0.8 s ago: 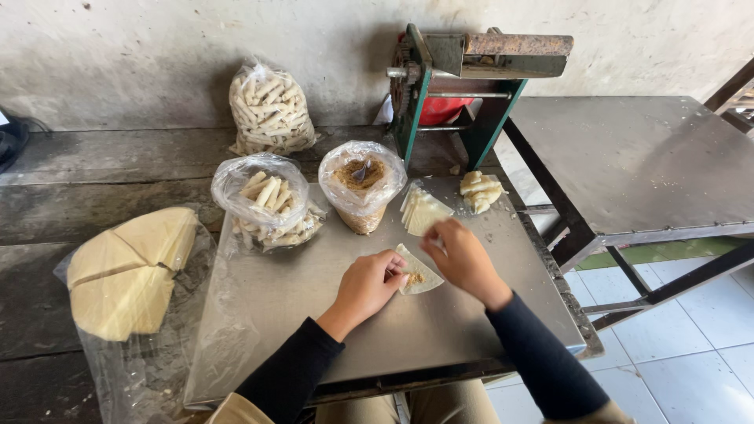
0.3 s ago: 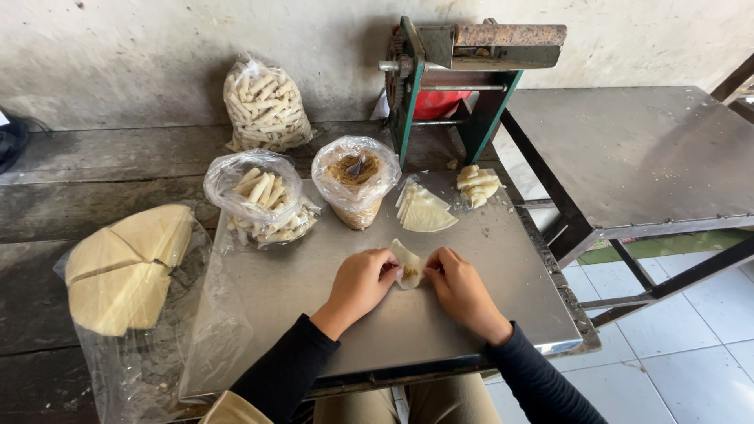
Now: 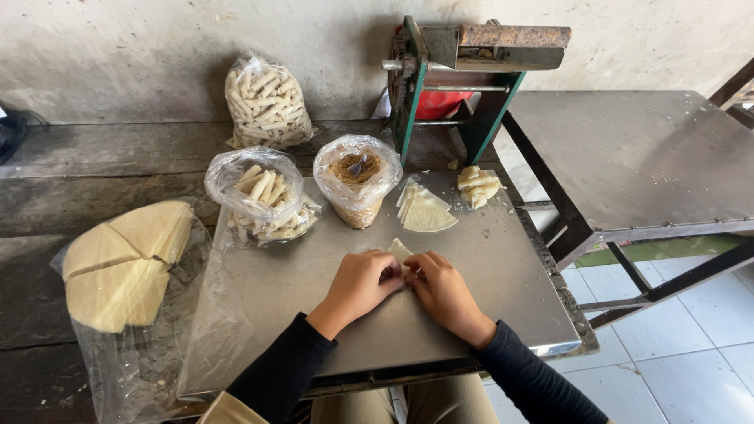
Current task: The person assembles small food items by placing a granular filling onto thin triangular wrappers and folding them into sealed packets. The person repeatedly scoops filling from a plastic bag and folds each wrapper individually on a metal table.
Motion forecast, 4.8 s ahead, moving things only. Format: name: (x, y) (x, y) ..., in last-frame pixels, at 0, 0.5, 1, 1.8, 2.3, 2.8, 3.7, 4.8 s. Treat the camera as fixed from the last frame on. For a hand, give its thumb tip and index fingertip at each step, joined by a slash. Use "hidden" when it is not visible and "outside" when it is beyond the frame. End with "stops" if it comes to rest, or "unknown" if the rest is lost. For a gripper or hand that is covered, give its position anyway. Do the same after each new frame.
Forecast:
thin triangular wrapper: (430, 213) (430, 213) (430, 213) (430, 213) (430, 213) (430, 213) (430, 213) (455, 192)
left hand: (403, 282)/(394, 275) (405, 276)/(391, 270) (395, 266)/(390, 259) (400, 266)/(394, 263) (400, 259)/(392, 256) (393, 254)/(387, 254) (390, 225)/(385, 222) (389, 221)/(388, 211)
right hand: (409, 277)/(408, 264) (407, 272)/(407, 269) (405, 267)/(406, 262) (406, 271)/(411, 263) (403, 260)/(410, 255) (407, 254)/(410, 249) (403, 223)/(409, 219) (463, 181)/(465, 180)

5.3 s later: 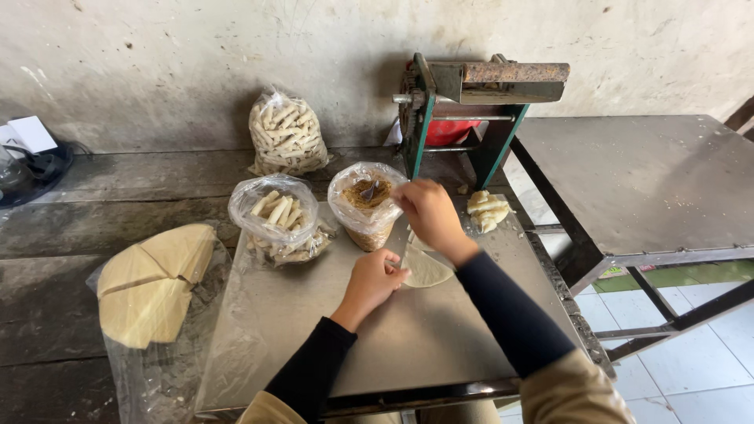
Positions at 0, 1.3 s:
thin triangular wrapper: (424, 269) (417, 283)
left hand: (405, 271)/(396, 263) (394, 284)/(390, 276)
right hand: (399, 200)/(399, 198) (386, 186)/(381, 184)

